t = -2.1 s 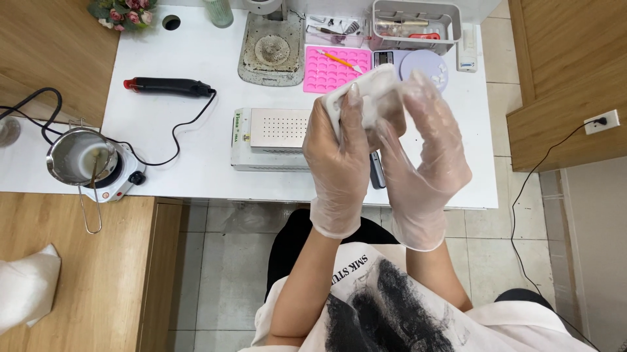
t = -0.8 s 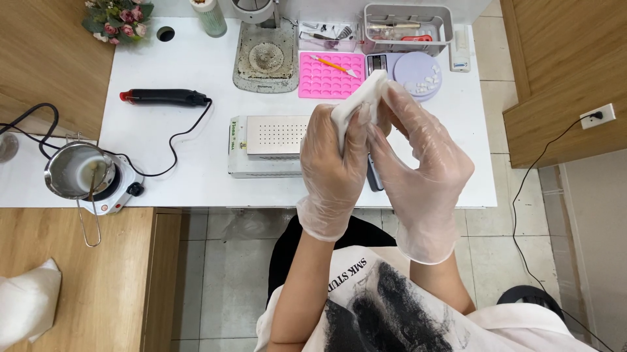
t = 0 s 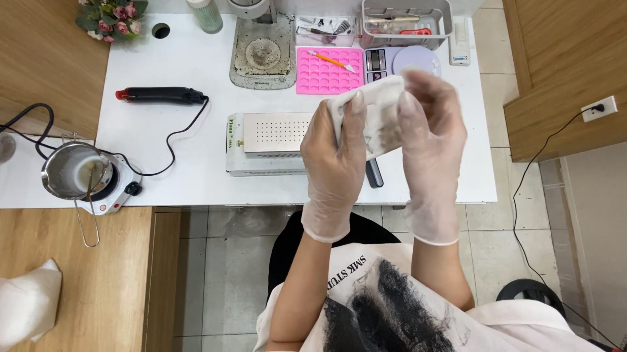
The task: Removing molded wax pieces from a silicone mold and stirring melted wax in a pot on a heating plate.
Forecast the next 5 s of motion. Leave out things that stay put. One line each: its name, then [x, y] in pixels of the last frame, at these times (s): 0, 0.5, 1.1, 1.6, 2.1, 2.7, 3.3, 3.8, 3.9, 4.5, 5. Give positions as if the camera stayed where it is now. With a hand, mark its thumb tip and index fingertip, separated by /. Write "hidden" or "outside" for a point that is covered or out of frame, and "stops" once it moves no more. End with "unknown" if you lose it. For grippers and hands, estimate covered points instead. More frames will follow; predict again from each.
small oblong white wax piece: hidden hidden [367, 122] [364, 124] [366, 124] [365, 123] [367, 108] hidden hidden hidden hidden
left hand: [357, 105]/[359, 106] [353, 103]/[358, 114] [347, 104]/[364, 109] [346, 102]/[361, 110] [350, 101]/[365, 108] [350, 105]/[332, 90] [376, 119]/[354, 85] [371, 113]/[350, 90] [370, 115]/[349, 92] [368, 113]/[353, 91] [365, 113]/[351, 90]
right hand: [407, 94]/[429, 64] [376, 108]/[366, 108] [383, 106]/[375, 104] [377, 107]/[372, 109] [380, 111]/[376, 108] [380, 109]/[374, 106] [389, 103]/[387, 101] [384, 103]/[381, 103] [384, 104]/[381, 102] [382, 107]/[381, 103] [380, 106]/[378, 110]

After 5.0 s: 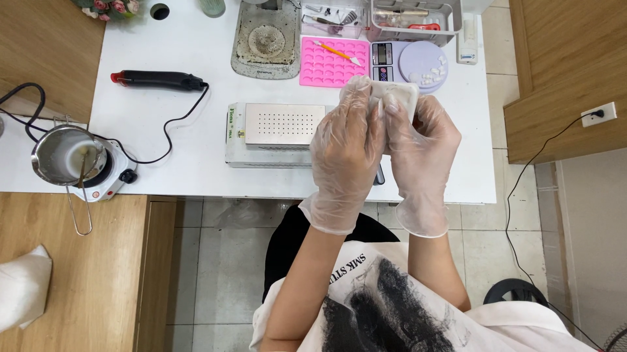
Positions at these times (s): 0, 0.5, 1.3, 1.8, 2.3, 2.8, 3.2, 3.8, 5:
white silicone mold: [382, 113] [381, 114] [373, 120] [376, 120] [378, 118] [377, 117] [370, 120] [364, 161] [364, 149]
small oblong white wax piece: hidden hidden [370, 111] [371, 111] [373, 105] [362, 98] [355, 108] [362, 145] [386, 125]
left hand: [376, 109]/[363, 83] [373, 107]/[361, 83] [352, 103]/[369, 101] [356, 101]/[324, 80] [378, 116]/[361, 91] [358, 109]/[354, 87] [328, 104]/[341, 74] [339, 135]/[357, 101] [349, 110]/[367, 114]
right hand: [392, 102]/[389, 106] [390, 103]/[390, 104] [388, 102]/[383, 102] [389, 101]/[385, 105] [393, 104]/[389, 105] [393, 97]/[389, 98] [384, 103]/[378, 104] [380, 163]/[372, 123] [392, 136]/[394, 124]

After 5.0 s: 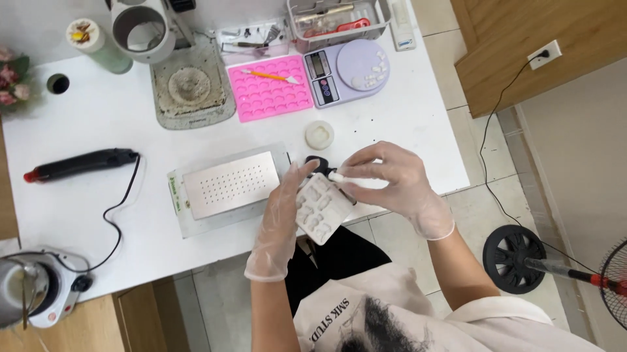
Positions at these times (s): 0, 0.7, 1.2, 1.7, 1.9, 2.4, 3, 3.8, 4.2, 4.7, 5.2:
white silicone mold: [320, 207] [305, 176] [300, 172] [278, 171] [283, 181] [302, 200] [288, 224] [263, 204] [260, 203] [265, 201] [277, 191]
small oblong white wax piece: [336, 177] [370, 52] [370, 52] hidden hidden hidden hidden hidden hidden hidden hidden
small white wax piece: hidden hidden hidden hidden hidden hidden hidden hidden hidden [293, 205] [302, 194]
left hand: [290, 175]/[314, 163] [274, 138]/[303, 145] [269, 134]/[299, 143] [261, 158]/[263, 147] [262, 172]/[265, 160] [281, 188]/[281, 181] [287, 221]/[286, 203] [261, 212]/[281, 200] [262, 223]/[275, 201] [266, 217]/[280, 197] [274, 207]/[287, 194]
right hand: [346, 186]/[344, 175] [369, 59]/[377, 58] [372, 55]/[377, 52] [400, 90]/[392, 91] [343, 164]/[328, 163] [320, 168]/[310, 163] [300, 191]/[299, 189] [294, 222]/[292, 207] [288, 225]/[296, 195] [303, 206]/[303, 190] [305, 203]/[313, 170]

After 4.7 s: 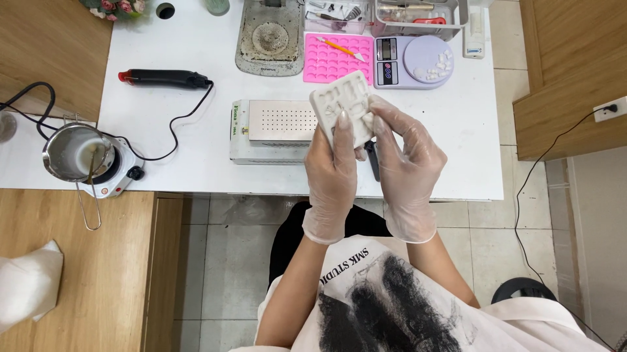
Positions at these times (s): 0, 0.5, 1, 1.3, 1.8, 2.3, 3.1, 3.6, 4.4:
white silicone mold: [345, 110] [353, 111] [349, 119] [345, 113] [345, 102] [343, 104] [350, 117] [350, 124] [350, 123]
small white wax piece: [368, 119] [375, 119] [404, 119] [441, 103] [432, 55] [433, 58] hidden hidden hidden
left hand: [345, 121]/[354, 117] [348, 121]/[358, 121] [344, 121]/[354, 127] [340, 114]/[350, 123] [341, 101]/[349, 115] [340, 102]/[348, 116] [349, 123]/[356, 126] [355, 142]/[360, 132] [361, 137]/[358, 126]
right hand: [376, 123]/[382, 107] [375, 127]/[391, 100] [405, 119]/[406, 112] [439, 102]/[445, 98] [431, 55]/[432, 53] [432, 60]/[435, 57] [416, 114]/[385, 113] [395, 116]/[388, 106] [394, 125]/[403, 109]

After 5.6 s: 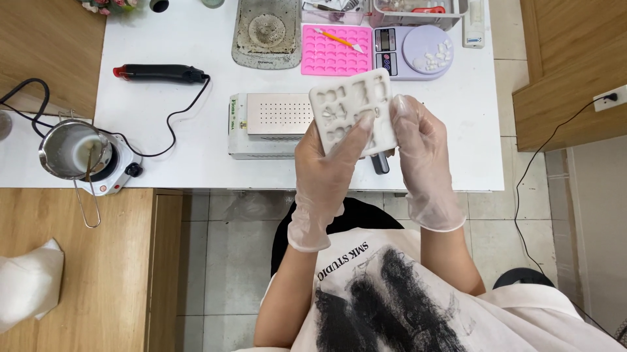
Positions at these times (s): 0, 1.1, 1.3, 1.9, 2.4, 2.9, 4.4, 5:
white silicone mold: [354, 114] [359, 110] [360, 110] [342, 105] [336, 109] [332, 112] [351, 159] [361, 149]
flat rectangular white wax piece: [383, 133] hidden hidden [377, 119] hidden hidden hidden [379, 128]
left hand: [365, 125]/[364, 113] [383, 125]/[371, 108] [384, 124]/[373, 108] [361, 118]/[371, 118] [353, 124]/[359, 116] [351, 123]/[357, 117] [363, 143]/[363, 145] [351, 124]/[356, 128]
right hand: [399, 104]/[380, 120] [410, 108]/[388, 121] [409, 105]/[386, 118] [388, 132]/[423, 99] [366, 136]/[396, 98] [367, 132]/[387, 101] [376, 133]/[372, 144] [409, 112]/[378, 127]

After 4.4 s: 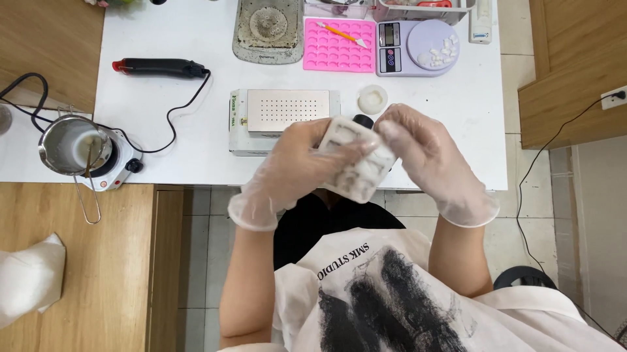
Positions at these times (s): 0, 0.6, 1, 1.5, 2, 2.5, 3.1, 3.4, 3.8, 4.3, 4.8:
white silicone mold: [355, 159] [365, 151] [364, 155] [363, 158] [368, 158] [368, 163] [364, 164] [364, 163] [364, 162] [364, 157] [357, 153]
flat rectangular white wax piece: hidden [384, 129] [386, 135] [383, 136] [392, 136] [392, 142] [385, 139] [385, 138] [383, 138] [382, 136] [371, 121]
left hand: [367, 144]/[367, 145] [355, 125]/[360, 129] [353, 123]/[362, 133] [353, 124]/[358, 131] [370, 134]/[372, 146] [367, 133]/[373, 135] [358, 126]/[366, 133] [358, 124]/[364, 126] [358, 127]/[363, 127] [363, 120]/[366, 135] [352, 116]/[355, 133]
right hand: [380, 134]/[376, 144] [415, 113]/[382, 127] [423, 121]/[390, 126] [420, 121]/[385, 129] [427, 129]/[393, 134] [428, 131]/[393, 137] [407, 137]/[384, 136] [404, 137]/[381, 136] [399, 135]/[384, 134] [387, 134]/[386, 127] [362, 135]/[373, 105]

